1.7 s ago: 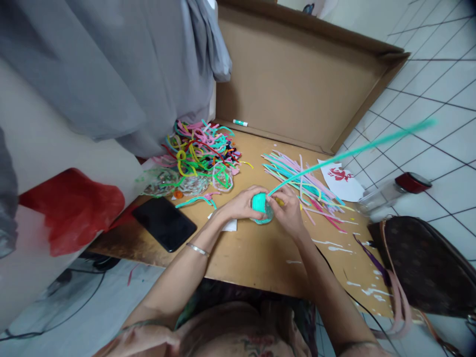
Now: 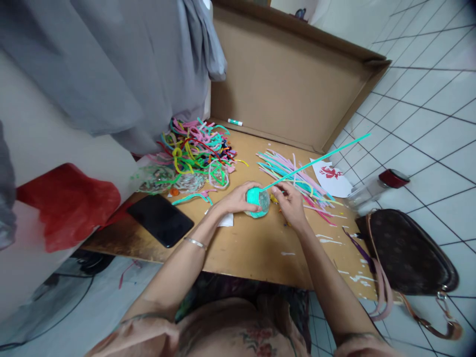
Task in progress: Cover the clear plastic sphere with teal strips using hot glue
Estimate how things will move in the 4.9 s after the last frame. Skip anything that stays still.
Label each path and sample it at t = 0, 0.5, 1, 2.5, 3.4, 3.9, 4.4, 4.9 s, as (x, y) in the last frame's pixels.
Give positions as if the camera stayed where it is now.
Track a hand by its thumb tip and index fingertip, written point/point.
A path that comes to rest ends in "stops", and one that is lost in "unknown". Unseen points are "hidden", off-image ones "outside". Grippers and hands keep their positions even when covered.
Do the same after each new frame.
long teal pipe cleaner strip: (315, 161) (291, 131) (293, 132) (252, 249) (250, 262) (258, 259) (262, 254) (266, 251)
yellow hot glue gun: (274, 199) (274, 199) (274, 199) (274, 199) (285, 204) (288, 204) (302, 213) hidden
right hand: (274, 189)/(270, 190) (263, 187)/(267, 196) (264, 188)/(267, 196) (262, 193)/(256, 196) (282, 213)/(292, 213) (286, 212)/(296, 208) (296, 221)/(302, 222) unknown

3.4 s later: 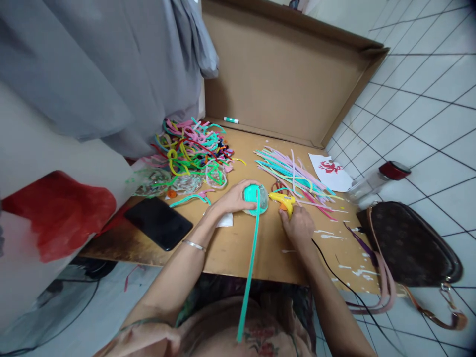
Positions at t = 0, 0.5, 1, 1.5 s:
long teal pipe cleaner strip: (251, 262) (258, 258) (262, 253) (266, 250)
yellow hot glue gun: (285, 201) (287, 201) (301, 209) hidden
right hand: (282, 210)/(292, 210) (286, 209)/(296, 205) (296, 218)/(302, 218) unknown

